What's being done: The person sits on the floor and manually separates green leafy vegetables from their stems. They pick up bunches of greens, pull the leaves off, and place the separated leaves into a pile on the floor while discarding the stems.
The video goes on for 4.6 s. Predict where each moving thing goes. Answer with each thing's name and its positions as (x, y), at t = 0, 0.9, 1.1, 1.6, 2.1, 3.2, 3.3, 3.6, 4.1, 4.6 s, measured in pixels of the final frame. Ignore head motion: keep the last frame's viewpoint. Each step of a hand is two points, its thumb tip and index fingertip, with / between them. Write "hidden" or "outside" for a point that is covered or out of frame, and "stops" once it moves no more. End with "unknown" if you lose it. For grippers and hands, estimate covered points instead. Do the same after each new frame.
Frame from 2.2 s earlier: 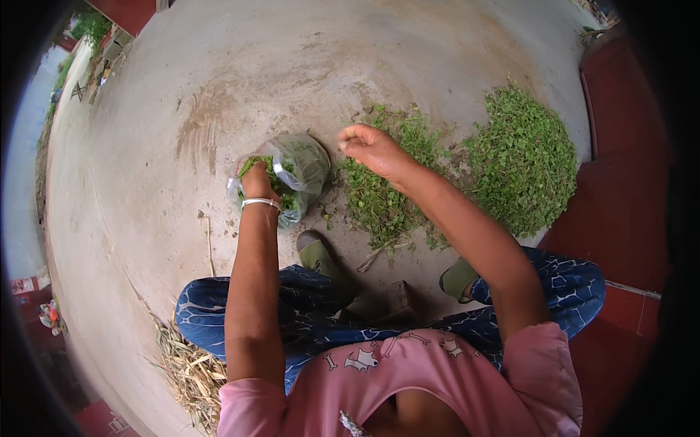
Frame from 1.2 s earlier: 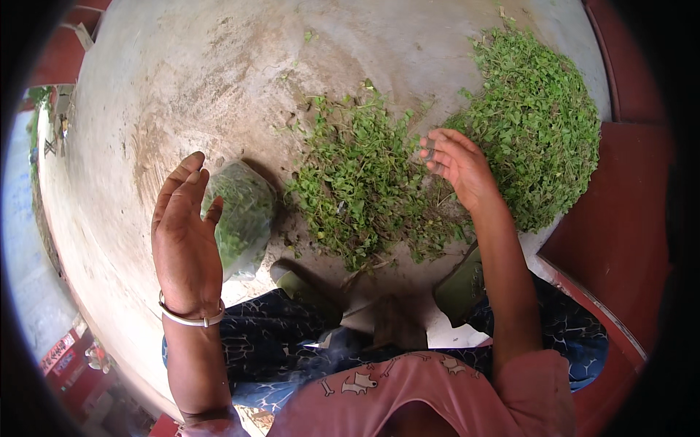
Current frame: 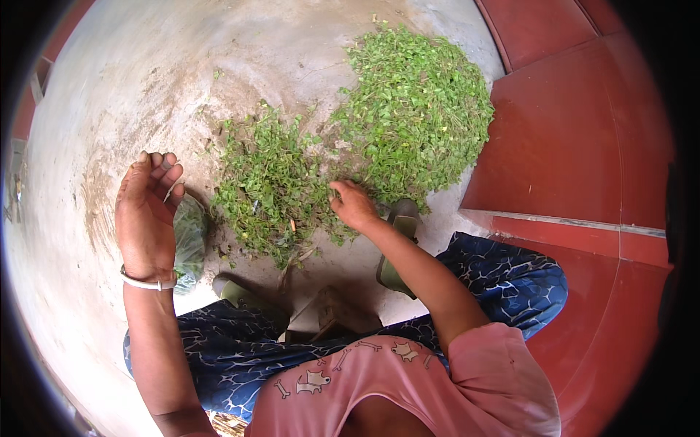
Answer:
left hand: (143, 158)/(157, 156) (142, 176)/(157, 174) (143, 173)/(157, 171) (174, 167)/(184, 170) (262, 206)/(264, 192) (278, 219)/(277, 211) (279, 218)/(277, 210) (269, 200)/(267, 193) (187, 152)/(193, 154) (202, 150)/(206, 152)
right hand: (336, 194)/(337, 178) (329, 216)/(326, 193) (309, 210)/(306, 190) (348, 185)/(350, 172) (296, 212)/(289, 209) (296, 197)/(297, 198) (297, 192)/(298, 193) (298, 176)/(295, 175) (393, 150)/(400, 130) (411, 160)/(414, 145)

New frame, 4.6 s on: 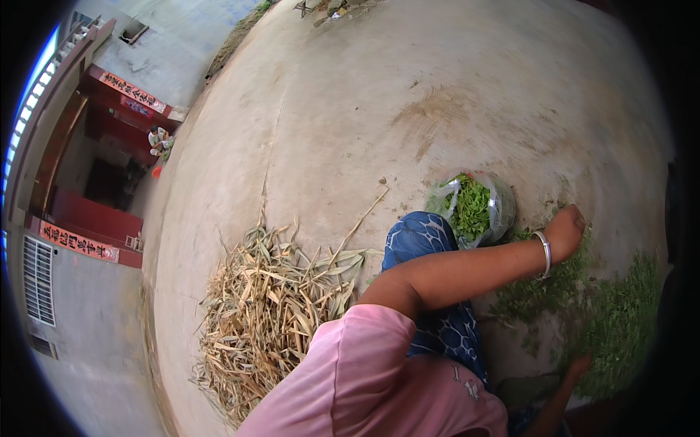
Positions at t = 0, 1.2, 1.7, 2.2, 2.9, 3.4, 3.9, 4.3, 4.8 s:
small bunch of leafy greens: hidden hidden (530, 337) (562, 338) (569, 315) (579, 309) (578, 311) (573, 313) (571, 309)
left hand: (579, 220)/(576, 222) (582, 219)/(580, 224) (580, 224)/(578, 230) (576, 253)/(573, 253) (575, 306)/(569, 315) (581, 315)/(576, 319) (578, 308)/(569, 312) (579, 305)/(570, 308) (564, 307)/(560, 308)
right hand: (578, 353)/(589, 347) (587, 322)/(590, 317) (538, 333)/(542, 336) (566, 329)/(567, 331) (569, 326)/(572, 323) (591, 318)/(592, 306) (588, 314)/(583, 311) (576, 320)/(574, 315) (579, 313)/(573, 310)

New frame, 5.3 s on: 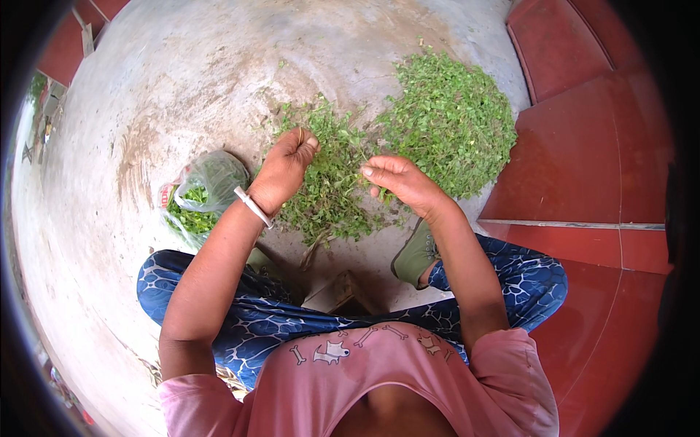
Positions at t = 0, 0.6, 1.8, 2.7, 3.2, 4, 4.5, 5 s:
small bunch of leafy greens: (307, 147) (341, 184) (303, 171) (325, 174) (291, 180) (285, 176) (283, 173) (314, 166)
left hand: (318, 143)/(319, 151) (344, 179)/(344, 184) (289, 142)/(300, 144) (327, 174)/(329, 180) (296, 142)/(303, 147) (277, 136)/(286, 138) (278, 133)/(286, 138) (314, 166)/(319, 169)
right hand: (364, 172)/(363, 182) (352, 192)/(353, 201) (324, 183)/(326, 178) (344, 168)/(346, 182) (328, 176)/(321, 177) (303, 196)/(301, 187) (304, 191)/(303, 188) (334, 173)/(338, 166)

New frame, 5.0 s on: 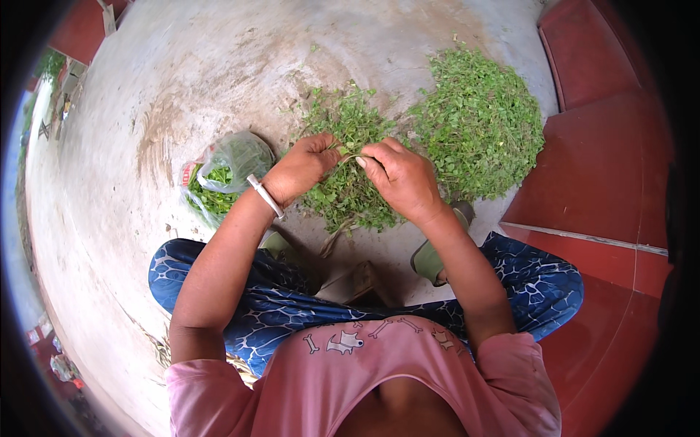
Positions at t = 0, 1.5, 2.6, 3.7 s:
small bunch of leafy greens: (343, 153) (347, 160) (319, 167) (344, 171)
leafy green sprig: hidden hidden (389, 190) (360, 157)
left hand: (344, 153)/(348, 157) (349, 163)/(347, 167) (319, 148)/(327, 148) (356, 160)/(357, 164)
right hand: (365, 163)/(369, 155) (364, 164)/(361, 157) (378, 181)/(382, 183) (369, 153)/(366, 151)

